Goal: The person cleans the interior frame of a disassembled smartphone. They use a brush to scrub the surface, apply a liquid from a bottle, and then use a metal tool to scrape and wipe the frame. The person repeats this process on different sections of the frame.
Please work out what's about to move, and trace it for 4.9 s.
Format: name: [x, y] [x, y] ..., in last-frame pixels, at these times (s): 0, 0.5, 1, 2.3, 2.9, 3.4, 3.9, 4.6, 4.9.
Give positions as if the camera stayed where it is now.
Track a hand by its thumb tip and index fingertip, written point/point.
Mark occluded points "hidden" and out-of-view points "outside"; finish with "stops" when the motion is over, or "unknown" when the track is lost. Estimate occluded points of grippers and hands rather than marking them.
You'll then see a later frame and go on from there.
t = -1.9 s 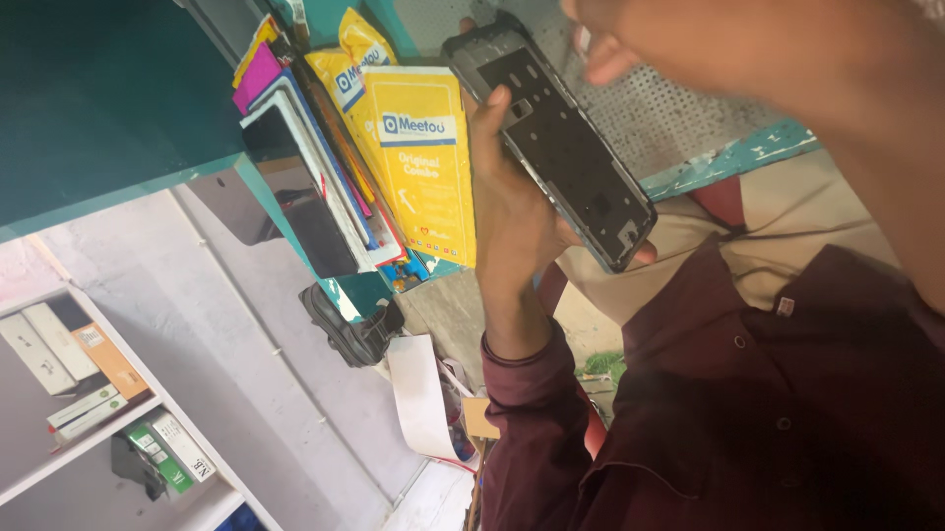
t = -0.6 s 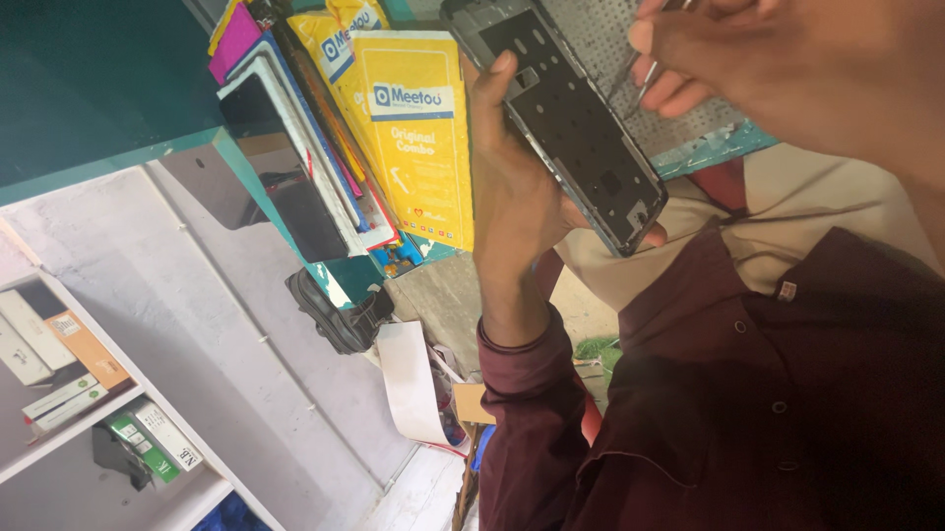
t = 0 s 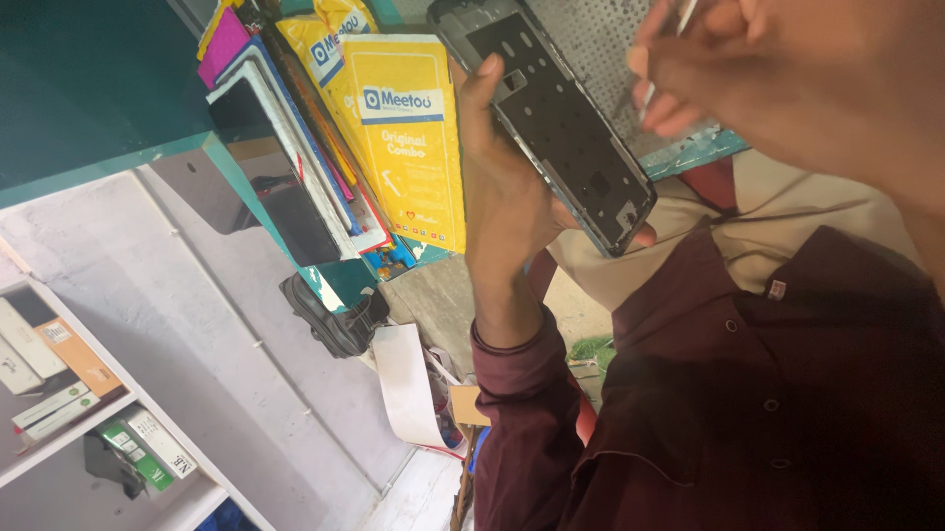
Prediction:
black smartphone frame: [545, 121] [540, 113] [490, 190] [419, 394] [385, 404] [406, 379] [437, 383] [459, 373] [459, 398]
metal tweezers: [664, 59] [652, 61] hidden [423, 320] stops
green and black toothbrush: hidden hidden hidden [641, 310] [617, 383] [604, 272] [563, 182] [622, 311] [588, 260]
left hand: [659, 233]/[533, 73] [654, 228]/[498, 65] [612, 238]/[399, 152] [589, 474]/[312, 467] [552, 479]/[289, 449] [575, 452]/[319, 417] [593, 446]/[343, 429] [519, 340]/[378, 349] [541, 402]/[378, 375]
right hand: [643, 47]/[648, 54] [647, 48]/[649, 52] [697, 13]/outside [650, 297]/[603, 293] [642, 366]/[599, 349] [648, 268]/[592, 275] [625, 197]/[563, 214] [599, 275]/[567, 233] [576, 259]/[554, 245]

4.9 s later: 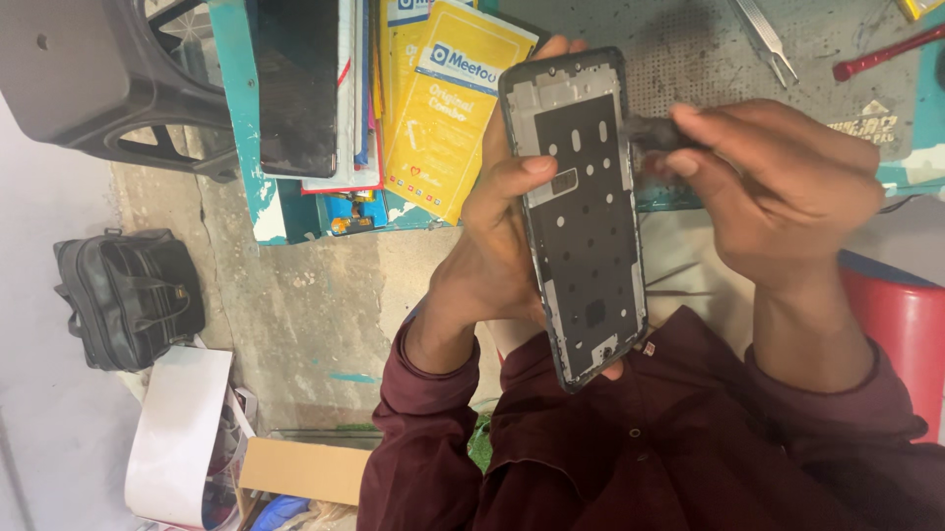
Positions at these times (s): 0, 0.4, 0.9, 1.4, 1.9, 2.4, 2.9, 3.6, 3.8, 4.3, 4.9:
black smartphone frame: [577, 218] [551, 219] [530, 213] [520, 193] [503, 187] [524, 183] [558, 212] [565, 245] [556, 235] [571, 202] [561, 202]
green and black toothbrush: [694, 140] [665, 276] [649, 282] [643, 260] [634, 284] [630, 138] [668, 84] [666, 181] [675, 238] [701, 214] [629, 220]
left hand: [618, 252]/[562, 150] [628, 319]/[514, 163] [591, 267]/[502, 169] [608, 320]/[473, 142] [603, 301]/[448, 129] [603, 310]/[456, 123] [610, 244]/[515, 155] [610, 381]/[542, 229] [608, 370]/[534, 228] [624, 297]/[569, 221] [624, 266]/[585, 220]
right hand: [672, 149]/[684, 119] [682, 262]/[673, 252] [669, 255]/[657, 241] [649, 236]/[636, 242] [639, 264]/[631, 260] [678, 172]/[651, 170] [711, 91]/[682, 93] [693, 170]/[676, 178] [713, 202]/[680, 204] [716, 230]/[725, 197] [629, 249]/[639, 230]

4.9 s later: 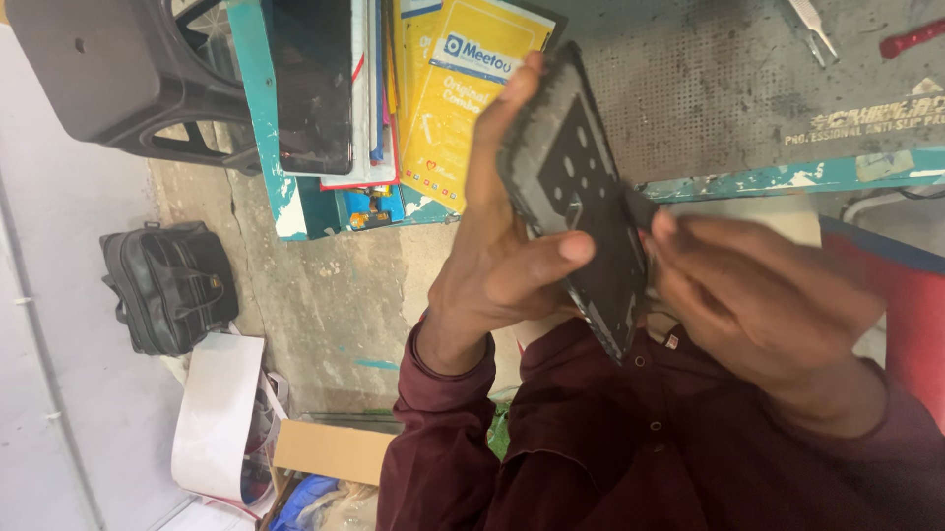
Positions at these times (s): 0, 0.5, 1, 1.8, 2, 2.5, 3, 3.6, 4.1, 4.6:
black smartphone frame: [582, 204] [529, 214] [527, 212] [515, 202] [513, 208] [513, 196] [540, 193] [527, 215] [528, 209] [547, 211]
green and black toothbrush: [653, 218] [640, 249] [697, 209] [694, 224] [695, 208] [796, 83] outside outside stops
left hand: [646, 267]/[609, 228] [551, 279]/[447, 97] [584, 285]/[467, 166] [486, 247]/[448, 102] [476, 243]/[441, 95] [519, 213]/[436, 104] [625, 310]/[469, 143] [483, 147]/[513, 111] [493, 125]/[534, 87] [508, 127]/[567, 92]
right hand: [652, 249]/[663, 230] [655, 268]/[663, 247] [665, 222]/[655, 175] [641, 226]/[650, 220] [665, 215]/[670, 220] [786, 108]/[788, 101] [861, 69]/outside [814, 94]/[827, 57] [881, 95]/[887, 64] [855, 88]/[866, 60]

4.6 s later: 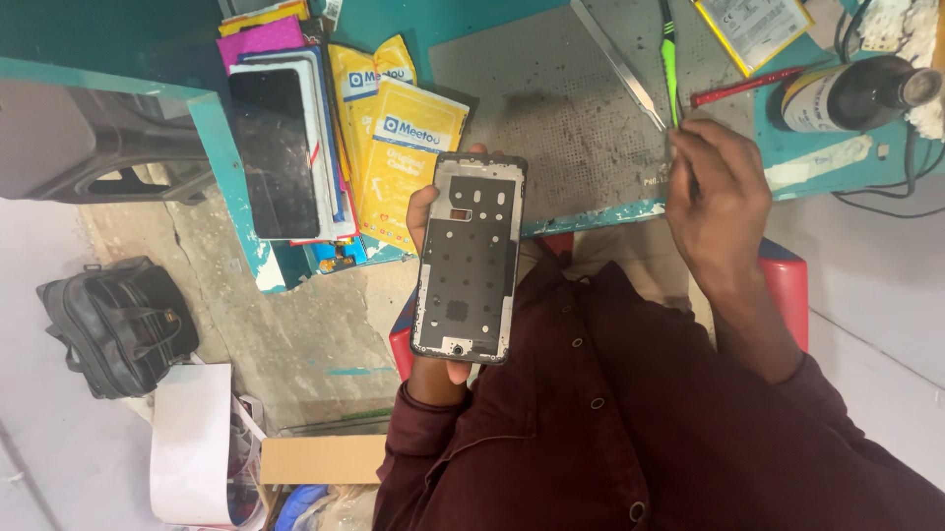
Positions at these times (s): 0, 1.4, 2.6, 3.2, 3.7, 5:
black smartphone frame: [470, 257] [476, 294] [504, 343] [498, 365] stops
dark bottle with needle tip: [849, 97] [849, 97] [691, 179] [630, 208] [633, 230] [618, 259]
left hand: [427, 191]/[473, 155] [416, 237]/[443, 182] [524, 458]/[453, 324] [511, 484]/[442, 359] stops
right hand: [679, 156]/[680, 140] [720, 34]/outside [643, 184]/[725, 124] [642, 169]/[674, 175] [637, 203]/[657, 223] [599, 253]/[646, 257]

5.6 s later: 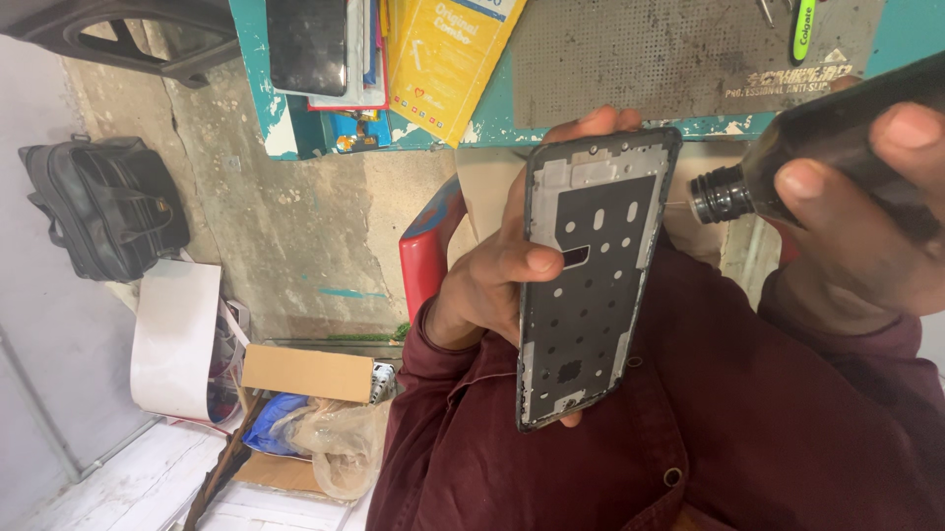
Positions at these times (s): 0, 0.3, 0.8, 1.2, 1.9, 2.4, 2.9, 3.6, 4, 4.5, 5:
black smartphone frame: [592, 274] [590, 272] [585, 261] [584, 258] [575, 246] [566, 236] [562, 219] [559, 208] [555, 201] [540, 178] [580, 70]
dark bottle with needle tip: [842, 148] [838, 149] [824, 167] [818, 176] [791, 201] [791, 207] [793, 214] [793, 223] [782, 232] [832, 190] outside
left hand: [569, 419]/[539, 255] [567, 415]/[536, 254] [569, 409]/[535, 239] [569, 408]/[530, 231] [564, 399]/[518, 222] [570, 392]/[507, 210] [583, 379]/[506, 195] [586, 372]/[495, 181] [592, 363]/[491, 168] [609, 305]/[489, 127] [625, 199]/outside
right hand: [805, 138]/[804, 175] [805, 142]/[800, 174] [785, 160]/[777, 200] [768, 171]/[760, 215] [747, 215]/[729, 238] [762, 210]/[727, 241] [758, 211]/[740, 244] [772, 213]/[738, 251] [753, 228]/[716, 271] [735, 222]/[756, 243] [906, 78]/outside

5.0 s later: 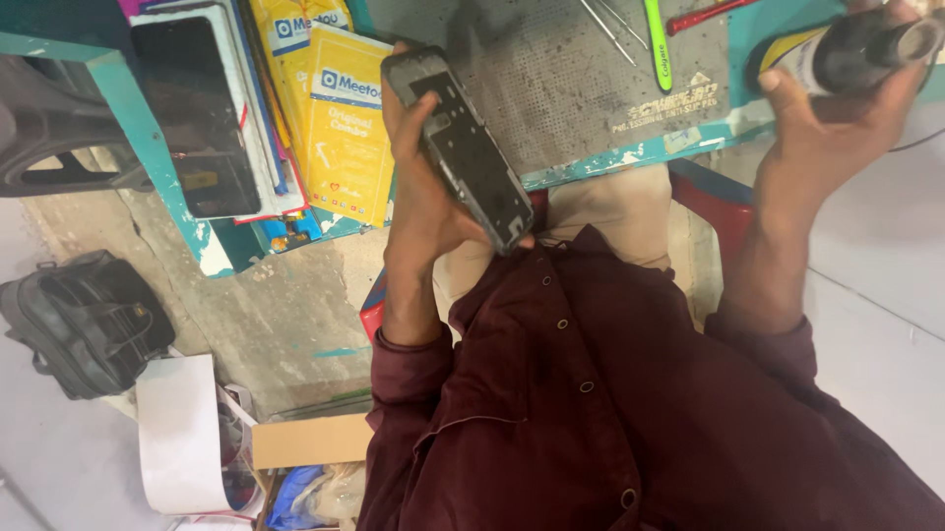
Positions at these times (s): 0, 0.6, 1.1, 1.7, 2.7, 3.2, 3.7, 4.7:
black smartphone frame: [461, 150] [483, 128] [484, 128] [480, 118] [482, 123] [479, 121] [490, 120] [485, 115]
metal tweezers: [605, 21] [605, 21] [610, 91] [616, 163] [592, 198] [573, 139] [586, 136] [583, 128]
dark bottle with needle tip: [842, 56] [820, 26] hidden hidden hidden hidden hidden hidden
left hand: [537, 245]/[421, 96] [524, 213]/[466, 70] [521, 213]/[461, 74] [520, 193]/[457, 61] [528, 196]/[448, 64] [525, 174]/[438, 71] [532, 195]/[458, 61] [526, 180]/[449, 56]
right hand: [763, 90]/[880, 29] [629, 88]/[650, 52] [627, 98]/[639, 76] [585, 163]/[596, 131] [563, 190]/[567, 167] [542, 130]/[538, 110] [560, 131]/[550, 106] [553, 121]/[548, 98]

